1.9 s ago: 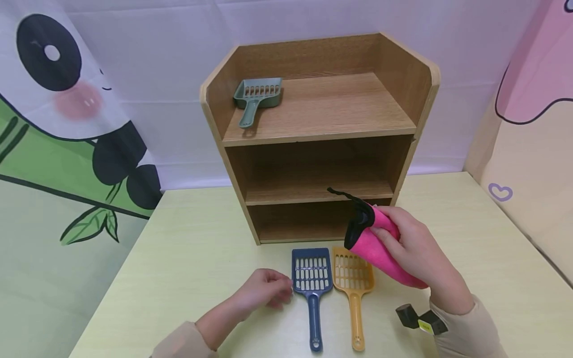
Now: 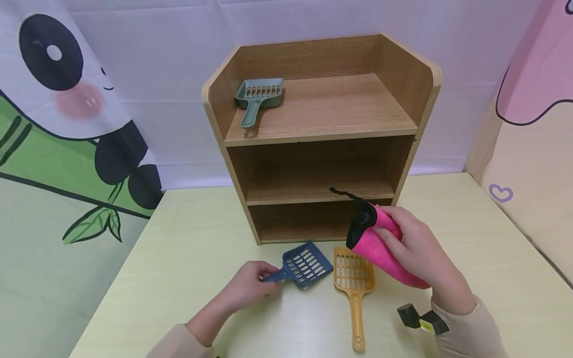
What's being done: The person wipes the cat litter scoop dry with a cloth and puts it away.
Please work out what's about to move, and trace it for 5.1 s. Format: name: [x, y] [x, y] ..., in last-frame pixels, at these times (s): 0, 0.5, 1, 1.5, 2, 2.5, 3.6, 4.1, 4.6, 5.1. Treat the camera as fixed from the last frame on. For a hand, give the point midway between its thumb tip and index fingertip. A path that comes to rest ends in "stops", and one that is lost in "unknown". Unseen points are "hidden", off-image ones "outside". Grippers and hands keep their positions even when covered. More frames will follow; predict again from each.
dark blue litter scoop: [299, 268] [294, 257] [307, 246] [322, 235] [325, 234] [323, 234] [332, 280] [330, 279] [328, 267] [331, 278]
pink cloth with black trim: [381, 245] [380, 244] [376, 244] [377, 240] [373, 239] [367, 240] [348, 259] [349, 259] [359, 254] [350, 259]
left hand: [273, 280] [265, 263] [273, 254] [283, 243] [289, 241] [292, 242] [301, 270] [302, 270] [296, 262] [302, 269]
right hand: [366, 222] [365, 222] [362, 222] [367, 212] [362, 210] [350, 220] [328, 252] [328, 256] [342, 250] [330, 254]

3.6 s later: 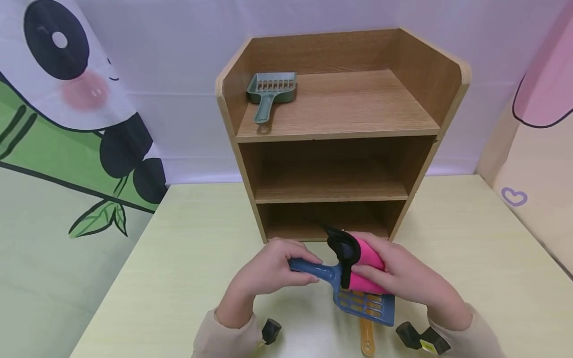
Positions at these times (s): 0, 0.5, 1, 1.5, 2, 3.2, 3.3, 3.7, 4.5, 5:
dark blue litter scoop: [346, 284] [345, 283] [342, 271] [345, 282] [349, 276] [354, 277] [353, 273] [352, 260] [348, 231] [352, 219]
pink cloth with black trim: [362, 263] [361, 262] [372, 257] [362, 262] [368, 256] [369, 256] [373, 251] [381, 243] [392, 235] [379, 232]
left hand: [312, 273] [313, 273] [307, 264] [313, 271] [312, 266] [319, 269] [316, 266] [315, 256] [315, 240] [329, 243]
right hand: [340, 254] [340, 258] [354, 252] [341, 256] [349, 250] [350, 250] [354, 246] [366, 233] [387, 207] [374, 211]

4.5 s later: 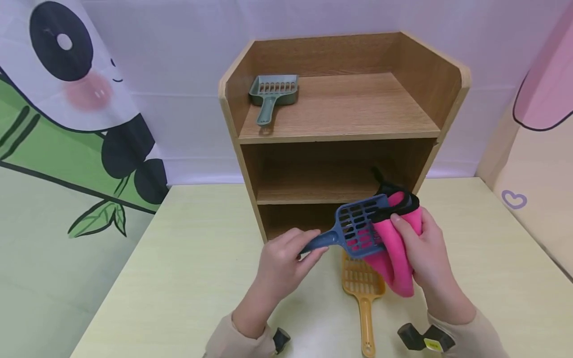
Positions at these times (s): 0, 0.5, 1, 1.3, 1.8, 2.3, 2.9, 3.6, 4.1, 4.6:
dark blue litter scoop: [349, 232] [353, 220] [362, 223] [364, 229] [362, 227] [362, 220] [364, 227] [360, 218] [362, 223] [352, 229]
pink cloth with black trim: [393, 237] [380, 233] [380, 240] [390, 230] [393, 227] [376, 241] [395, 229] [371, 244] [381, 235] [390, 230]
left hand: [316, 241] [330, 244] [340, 251] [340, 252] [337, 250] [337, 249] [337, 252] [335, 248] [337, 251] [323, 249]
right hand: [388, 209] [374, 212] [369, 216] [381, 213] [386, 210] [368, 219] [390, 208] [361, 221] [374, 213] [377, 210]

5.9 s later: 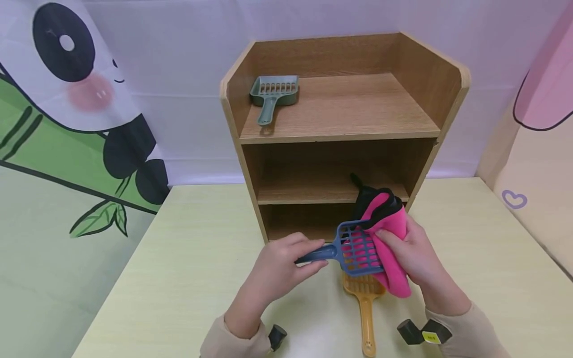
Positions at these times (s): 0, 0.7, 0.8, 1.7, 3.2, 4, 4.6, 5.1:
dark blue litter scoop: [348, 251] [344, 243] [339, 237] [355, 218] [360, 222] [363, 225] [351, 235] [344, 238]
pink cloth with black trim: [387, 239] [386, 237] [385, 238] [366, 244] [376, 236] [386, 228] [396, 225] [409, 222]
left hand: [317, 254] [309, 246] [307, 244] [330, 245] [335, 247] [336, 249] [320, 249] [311, 247]
right hand: [367, 221] [367, 218] [366, 218] [356, 224] [367, 219] [380, 212] [384, 205] [395, 205]

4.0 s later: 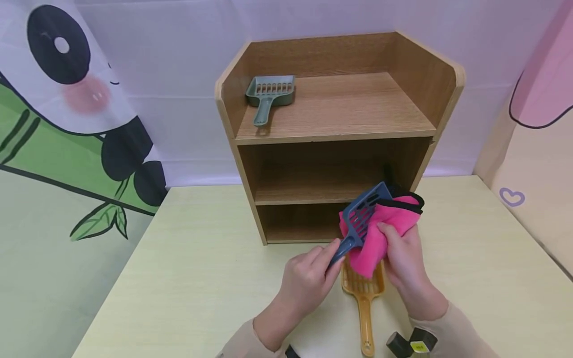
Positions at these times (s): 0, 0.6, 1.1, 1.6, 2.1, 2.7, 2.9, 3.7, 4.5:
dark blue litter scoop: [360, 225] [349, 234] [341, 237] [335, 248] [339, 248] [341, 241] [336, 248] [341, 243] [336, 247]
pink cloth with black trim: [383, 228] [394, 224] [406, 221] [367, 237] [372, 236] [376, 225] [370, 234] [380, 228] [368, 236]
left hand: [334, 249] [318, 249] [309, 248] [312, 252] [318, 253] [312, 249] [316, 251] [311, 250] [316, 253]
right hand: [377, 211] [381, 205] [392, 204] [343, 247] [347, 247] [364, 231] [342, 243] [355, 232] [339, 246]

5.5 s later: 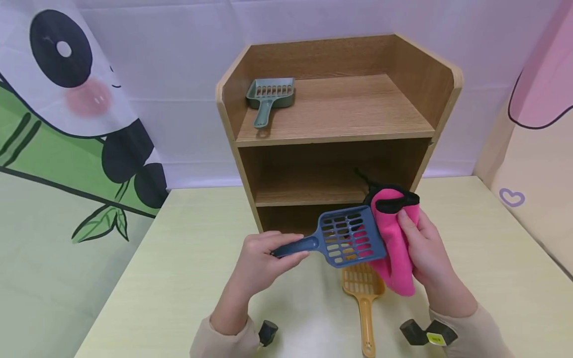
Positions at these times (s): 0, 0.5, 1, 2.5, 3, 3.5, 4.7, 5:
dark blue litter scoop: [336, 240] [343, 242] [350, 247] [351, 245] [357, 249] [348, 246] stops
pink cloth with black trim: [394, 235] hidden hidden hidden hidden [395, 253] stops
left hand: [297, 248] [300, 250] [308, 253] [310, 252] [313, 255] [308, 252] stops

